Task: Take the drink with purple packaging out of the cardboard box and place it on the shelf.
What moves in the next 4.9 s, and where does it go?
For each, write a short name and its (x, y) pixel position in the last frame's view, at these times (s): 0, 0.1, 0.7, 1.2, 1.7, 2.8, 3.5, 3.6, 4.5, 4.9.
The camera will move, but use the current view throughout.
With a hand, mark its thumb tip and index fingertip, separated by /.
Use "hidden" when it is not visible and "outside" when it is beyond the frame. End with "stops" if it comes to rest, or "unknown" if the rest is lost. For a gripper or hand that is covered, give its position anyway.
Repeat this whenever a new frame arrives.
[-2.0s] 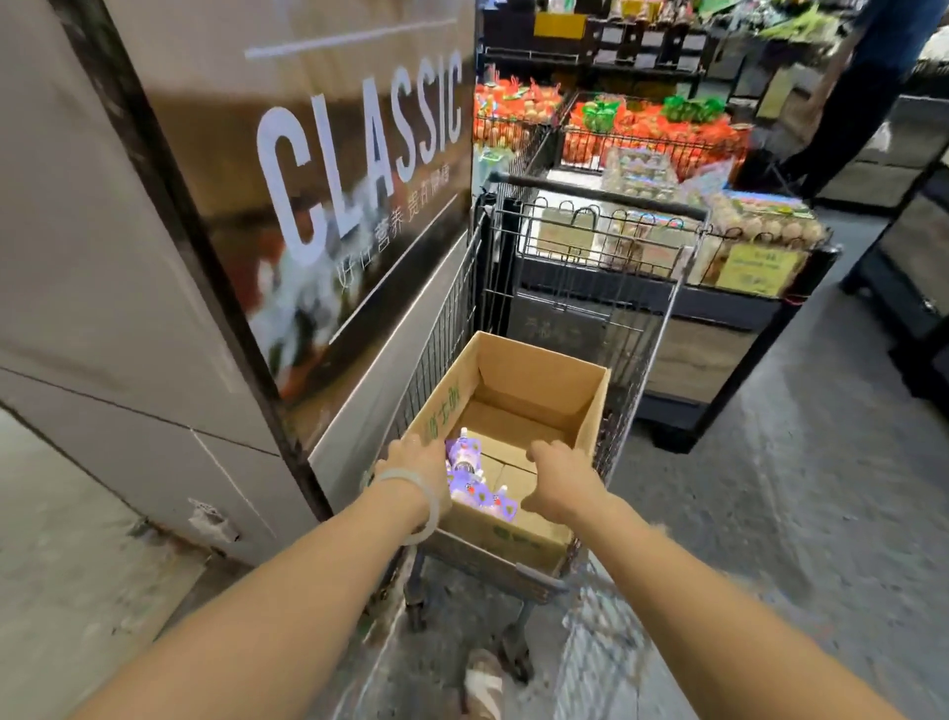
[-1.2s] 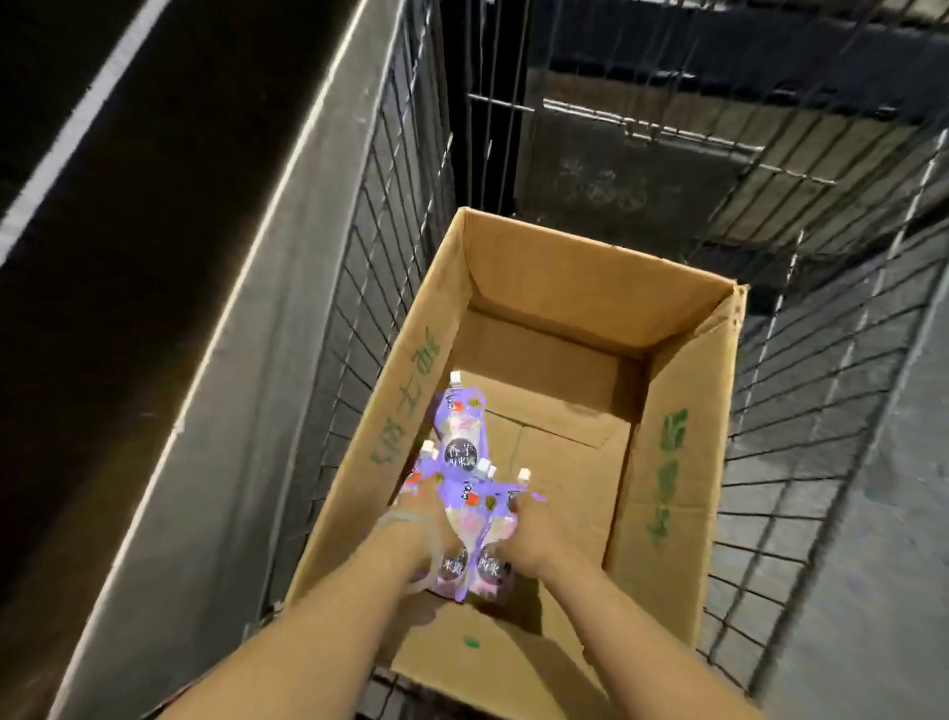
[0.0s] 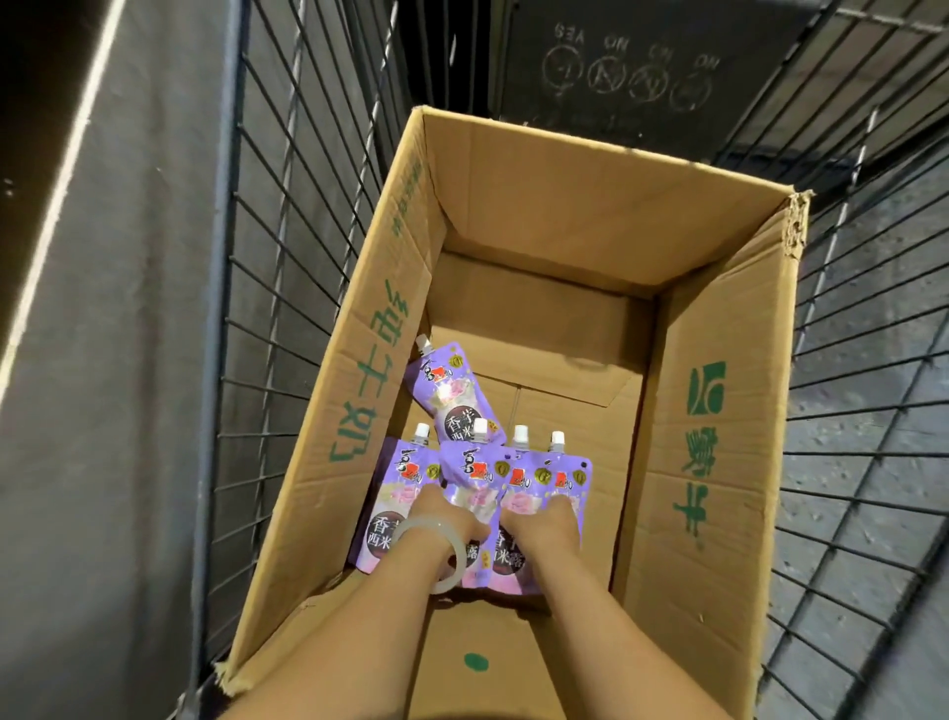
purple drink pouch: (472, 497) (470, 493) (435, 417) (429, 700) hidden hidden hidden hidden hidden hidden
purple drink pouch: (517, 520) (511, 526) (569, 413) (805, 574) hidden hidden hidden hidden hidden hidden
left hand: (477, 528)/(430, 488) (474, 526)/(427, 478) (495, 424)/(418, 400) (499, 713)/outside unknown
right hand: (495, 510)/(524, 509) (495, 526)/(516, 514) (535, 424)/(562, 372) (764, 718)/(633, 384) unknown

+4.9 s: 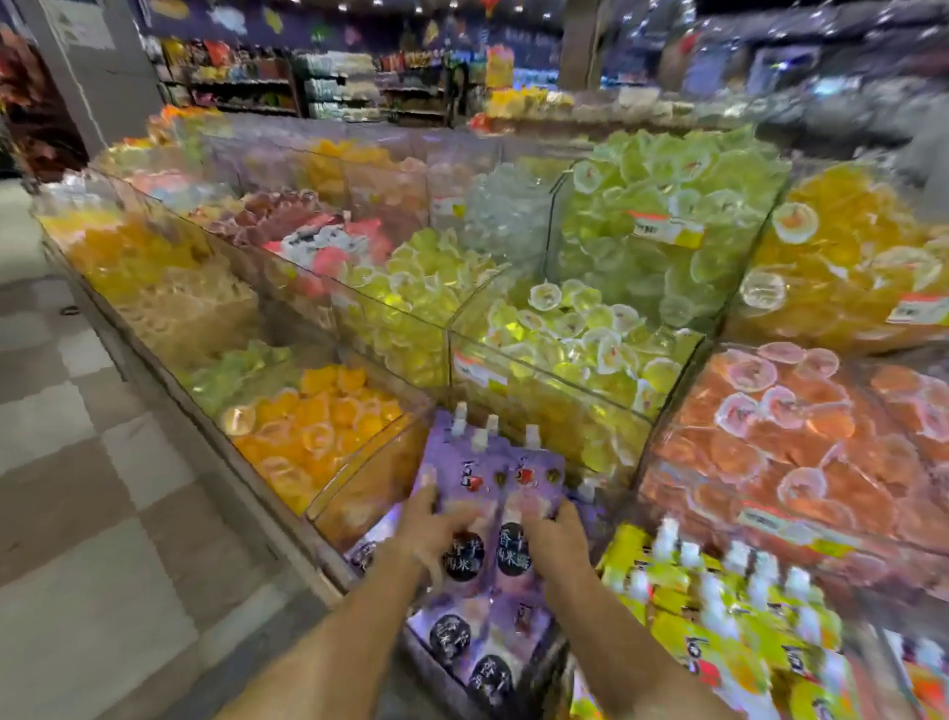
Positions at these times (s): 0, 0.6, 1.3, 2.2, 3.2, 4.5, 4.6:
purple drink pouch: (467, 520) (495, 532) (504, 540) hidden hidden hidden hidden
purple drink pouch: (523, 515) (553, 553) (545, 551) hidden hidden hidden hidden
left hand: (492, 502)/(461, 483) (504, 525)/(483, 509) (477, 556)/(509, 479) (640, 654)/(701, 526) unknown
right hand: (526, 505)/(529, 505) (547, 552)/(569, 548) (523, 572)/(575, 516) (709, 680)/(781, 599) unknown

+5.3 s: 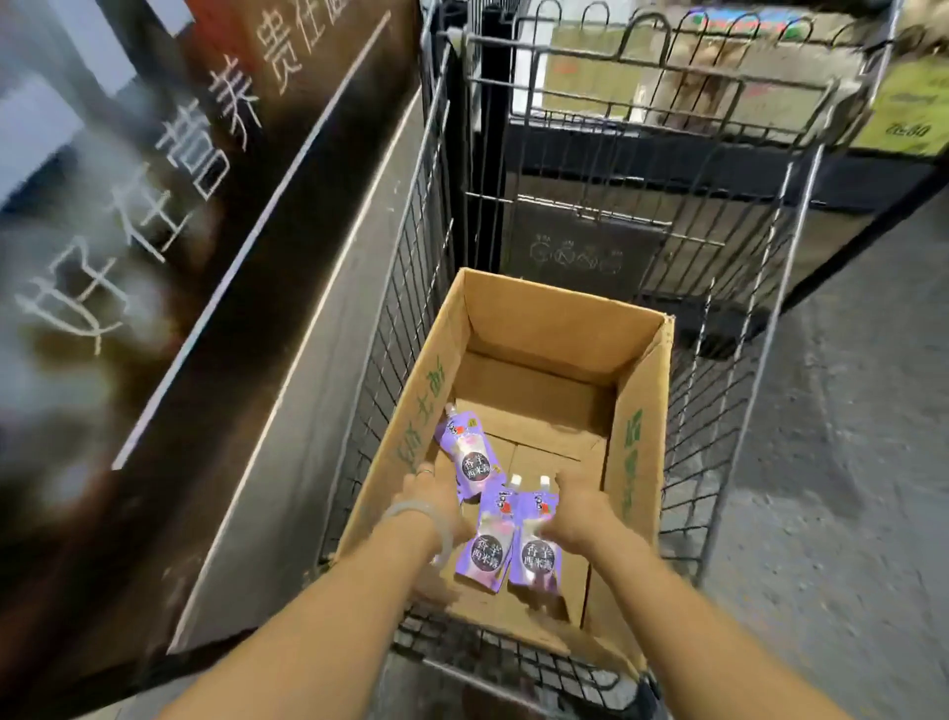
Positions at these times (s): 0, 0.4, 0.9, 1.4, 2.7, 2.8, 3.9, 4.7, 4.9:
purple drink pouch: (491, 534) (497, 530) (492, 490) (493, 368) hidden hidden hidden hidden hidden
purple drink pouch: (537, 539) (539, 539) (528, 506) (553, 380) hidden hidden hidden hidden hidden
left hand: (470, 524)/(445, 467) (497, 537)/(481, 526) (501, 481)/(490, 483) (504, 394)/(496, 367) unknown
right hand: (543, 520)/(549, 494) (514, 545)/(533, 549) (517, 512)/(528, 502) (539, 398)/(554, 362) unknown

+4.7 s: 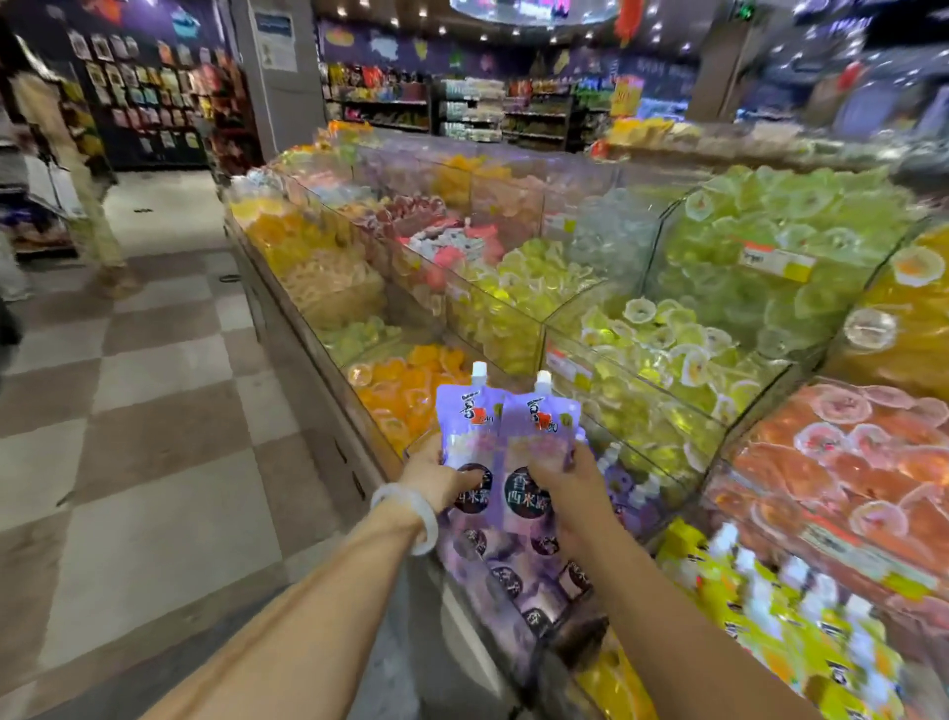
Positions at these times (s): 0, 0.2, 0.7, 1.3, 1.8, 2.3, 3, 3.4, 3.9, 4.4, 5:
purple drink pouch: (470, 457) (485, 431) (502, 483) (499, 480) (512, 478) hidden hidden hidden hidden hidden hidden
purple drink pouch: (534, 463) (542, 441) (530, 504) (522, 513) (541, 510) hidden hidden hidden hidden hidden hidden
left hand: (478, 478)/(473, 446) (489, 449)/(491, 418) (497, 485)/(501, 470) (482, 486)/(502, 475) (512, 487)/(552, 447) outside unknown
right hand: (530, 466)/(545, 441) (533, 438)/(551, 423) (518, 505)/(539, 511) (466, 551)/(537, 508) (497, 528)/(563, 491) outside unknown

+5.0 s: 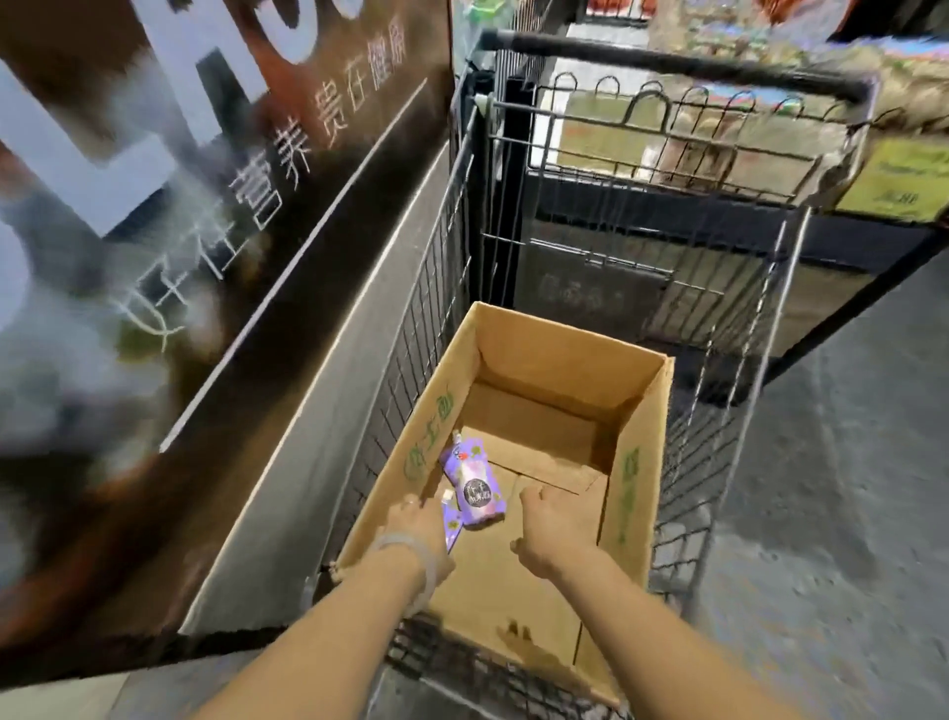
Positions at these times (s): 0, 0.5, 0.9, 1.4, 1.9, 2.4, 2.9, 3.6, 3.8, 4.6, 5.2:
purple drink pouch: (448, 523) (439, 529) (460, 543) (466, 525) (468, 438) (418, 571) hidden hidden hidden hidden hidden
purple drink pouch: (473, 480) (470, 476) (523, 519) (524, 523) (540, 439) (528, 527) hidden hidden hidden hidden hidden
left hand: (449, 554)/(435, 501) (438, 536)/(415, 511) (476, 549)/(434, 512) (483, 540)/(468, 532) (494, 463)/(481, 437) (478, 611)/(432, 556) unknown
right hand: (514, 535)/(529, 502) (467, 495)/(487, 471) (512, 534)/(539, 516) (521, 541)/(538, 520) (530, 460)/(544, 439) (534, 565)/(537, 509) unknown

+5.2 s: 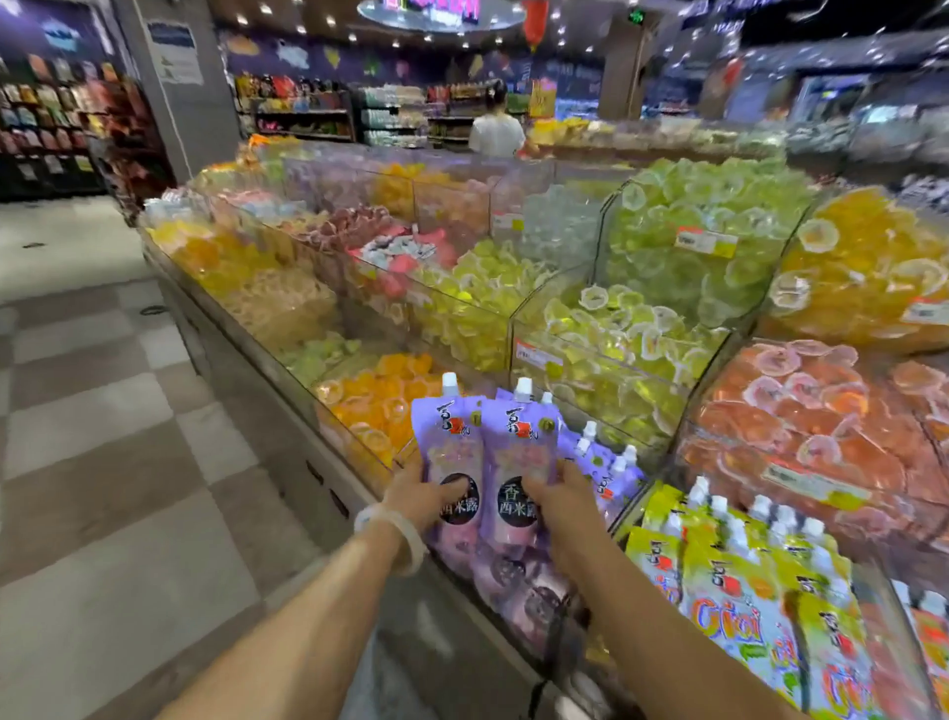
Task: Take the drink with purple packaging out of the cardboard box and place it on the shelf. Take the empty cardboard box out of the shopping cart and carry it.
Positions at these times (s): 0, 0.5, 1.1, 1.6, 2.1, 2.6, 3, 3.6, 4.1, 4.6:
purple drink pouch: (452, 469) (506, 487) (509, 513) (508, 513) hidden hidden hidden hidden hidden hidden
purple drink pouch: (519, 474) (564, 514) (561, 524) (558, 520) hidden hidden hidden hidden hidden hidden
left hand: (481, 484)/(460, 462) (522, 491)/(498, 472) (497, 513)/(505, 467) (485, 527)/(531, 480) (592, 491)/(630, 434) outside unknown
right hand: (512, 477)/(523, 466) (559, 516)/(581, 513) (558, 534)/(605, 508) (499, 529)/(577, 494) (586, 488)/(638, 450) unknown

